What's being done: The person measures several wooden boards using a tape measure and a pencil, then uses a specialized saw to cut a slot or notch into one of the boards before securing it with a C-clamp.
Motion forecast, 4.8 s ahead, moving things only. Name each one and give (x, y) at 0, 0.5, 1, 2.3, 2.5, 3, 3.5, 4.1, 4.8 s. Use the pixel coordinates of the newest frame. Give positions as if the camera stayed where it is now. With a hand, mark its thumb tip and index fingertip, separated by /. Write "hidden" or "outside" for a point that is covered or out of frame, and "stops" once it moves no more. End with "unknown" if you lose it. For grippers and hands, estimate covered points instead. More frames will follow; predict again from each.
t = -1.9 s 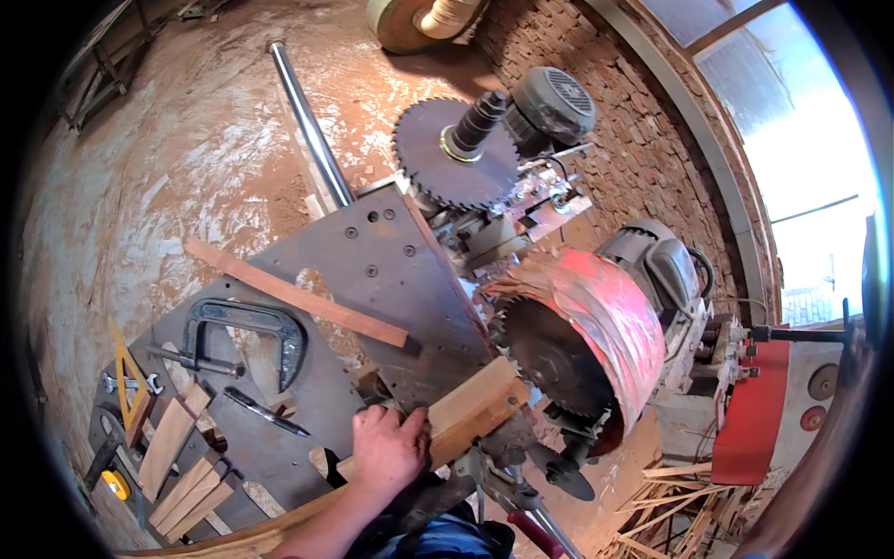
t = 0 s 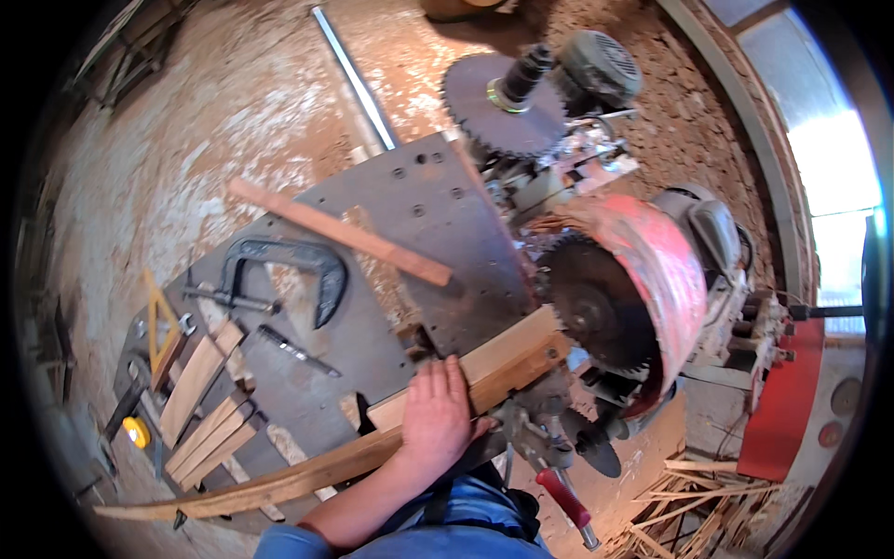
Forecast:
black T-handle socket wrench: hidden hidden (837, 313) (849, 327) (847, 328) (852, 324) (851, 338) (853, 332) (853, 325)
left hand: (486, 412)/(452, 357) (479, 410)/(457, 355) (476, 415)/(450, 360) (478, 415)/(451, 362) (473, 418)/(453, 366) (472, 419)/(455, 370) stops

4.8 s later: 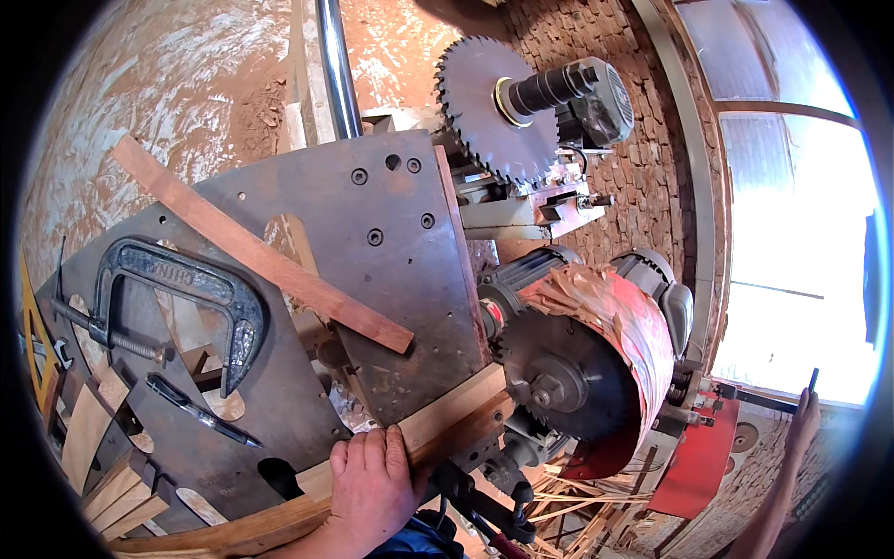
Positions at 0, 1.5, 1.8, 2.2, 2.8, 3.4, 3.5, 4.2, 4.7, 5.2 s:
black T-handle socket wrench: (765, 401) (764, 403) (767, 408) (763, 402) (765, 407) (765, 410) (762, 416) (741, 385) (774, 360) (682, 316)
pale wooden slat: (411, 430) (413, 429) (409, 429) (415, 431) (414, 433) (410, 432) (409, 430) (403, 412) (401, 397) (396, 367)
steel sliding saw table with wooden fence: (286, 356) (286, 356) (286, 356) (286, 356) (286, 356) (286, 356) (286, 356) (256, 350) (260, 337) (254, 309)
left hand: (420, 474)/(394, 431) (420, 473)/(394, 431) (422, 474)/(399, 431) (426, 475)/(400, 433) (428, 476)/(402, 434) (424, 476)/(398, 434) (422, 474)/(396, 432) (392, 458)/(388, 409) (388, 446)/(383, 392) (380, 423)/(377, 370)
right hand: (807, 392)/(806, 399) (824, 412)/(812, 416) (816, 383)/(806, 386) (803, 397)/(802, 391) (805, 387)/(807, 391) (806, 397)/(817, 384) (802, 402)/(815, 389) (791, 369)/(791, 375) (813, 362)/(805, 369) (721, 303)/(714, 314)

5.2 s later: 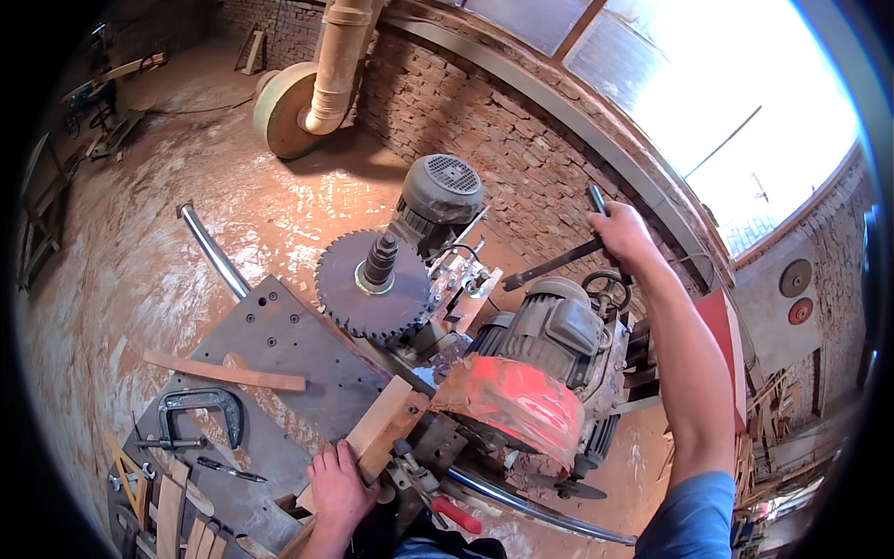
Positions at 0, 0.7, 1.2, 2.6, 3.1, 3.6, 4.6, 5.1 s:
black T-handle socket wrench: (563, 260) (531, 269) (538, 266) (530, 267) (531, 261) (554, 265) (537, 262) (556, 264)
right hand: (588, 215)/(597, 228) (555, 225)/(571, 229) (562, 218)/(582, 233) (562, 218)/(577, 204) (574, 203)/(566, 224) (577, 225)/(596, 227) (571, 197)/(577, 216) (579, 225)/(601, 205)

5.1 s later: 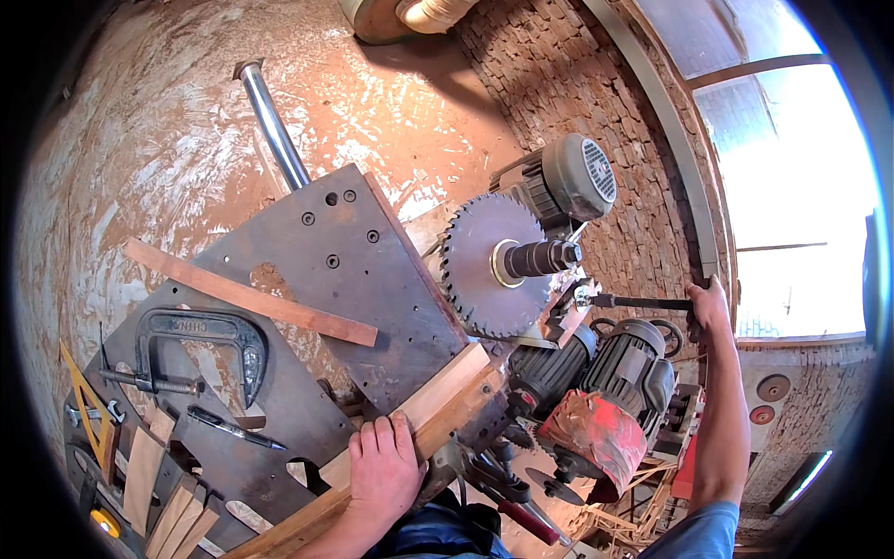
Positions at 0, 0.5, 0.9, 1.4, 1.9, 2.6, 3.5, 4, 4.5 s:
black T-handle socket wrench: (650, 303) (647, 305) (644, 306) (656, 303) (657, 306) (665, 307) (664, 305) (671, 303) (675, 304)
left hand: (419, 464)/(399, 415) (418, 465)/(399, 415) (419, 467)/(400, 416) (425, 466)/(400, 414) (432, 465)/(408, 412) (436, 467)/(411, 411) (439, 465)/(415, 416) (433, 451)/(417, 415) (431, 451)/(416, 417)
right hand: (691, 285)/(710, 276) (687, 273)/(702, 280) (692, 284)/(711, 275) (732, 281)/(710, 288) (723, 268)/(707, 280) (720, 274)/(711, 298) (706, 295)/(726, 283) (706, 285)/(725, 289) (715, 288)/(726, 277)

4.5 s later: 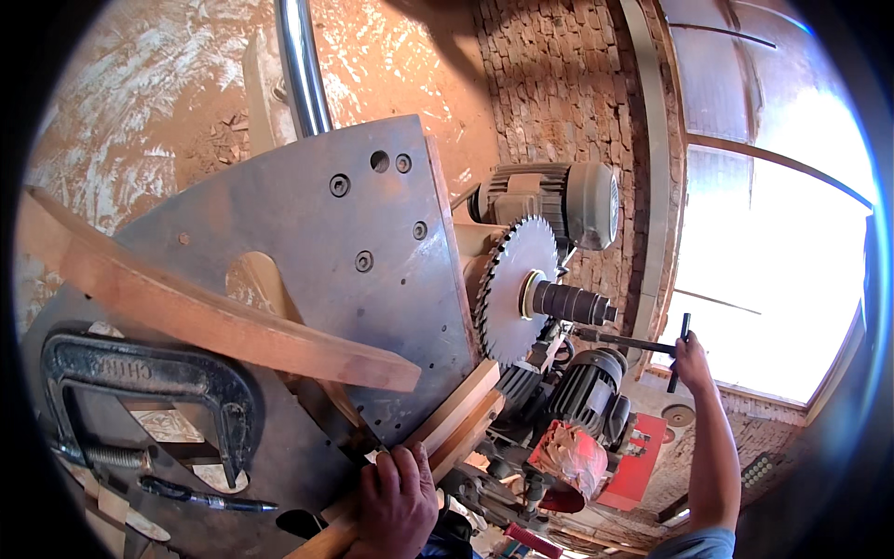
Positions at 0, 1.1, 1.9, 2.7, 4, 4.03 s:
pale wooden slat: (422, 439) (406, 425) (420, 437) stops
left hand: (426, 480)/(413, 448) (403, 479)/(399, 435) (419, 476)/(408, 442) (421, 467)/(415, 443) stops
right hand: (677, 342)/(687, 333) (657, 350)/(665, 347) (668, 340)/(669, 348) (671, 335)/(672, 347) (664, 344)/(694, 327) (665, 344)/(695, 326)

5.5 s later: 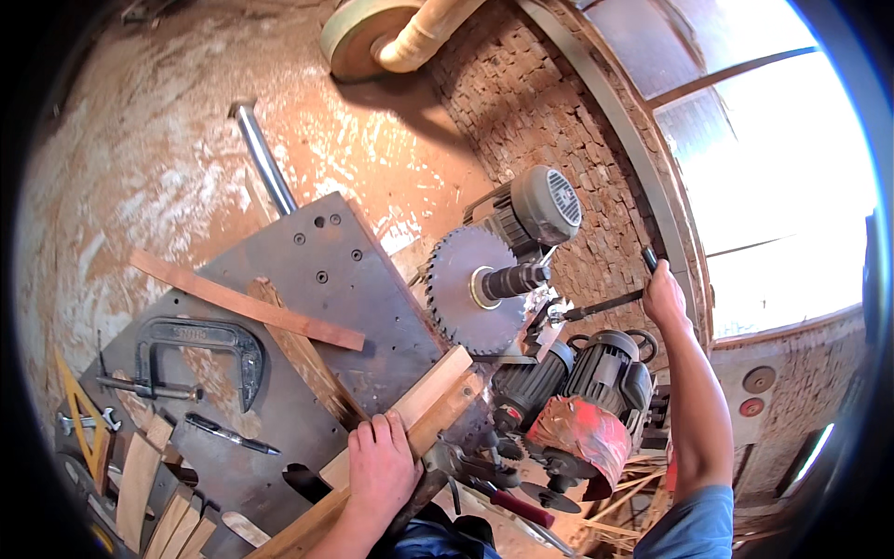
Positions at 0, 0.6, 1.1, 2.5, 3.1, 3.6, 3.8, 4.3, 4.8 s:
black T-handle socket wrench: (609, 305) (745, 347) (735, 414) hidden (736, 400) stops
curved reddish wooden slat: (247, 306) (247, 306) (247, 306) (247, 306) (264, 328) (339, 442) (285, 523) outside outside
pale wooden slat: (404, 412) (379, 387) (387, 379) (404, 396) (391, 415) (391, 415) (391, 415) (391, 415) (420, 426)
steel sliding saw table with wooden fence: (284, 384) (269, 373) (276, 381) (304, 418) (293, 426) (287, 432) (282, 419) (308, 456) (347, 481)
toggle clamp with red handle: (486, 485) (486, 485) (486, 485) (486, 485) (461, 476) (466, 469) (452, 463) (447, 462) (461, 485)
left hand: (411, 457)/(390, 413) (387, 454)/(378, 414) (387, 458)/(375, 422) (420, 456)/(391, 414) (315, 365)/(320, 327) (323, 462)/(324, 444) (291, 543)/(279, 529) outside/(282, 554) (418, 482)/(400, 468)
right hand: (649, 281)/(659, 273) (769, 323)/(773, 318) (761, 394)/(766, 385) (723, 484)/(727, 454) (442, 504)/(445, 487) (438, 479)/(435, 485) (435, 480)/(428, 478) (443, 488)/(436, 485) (466, 508)/(458, 507)

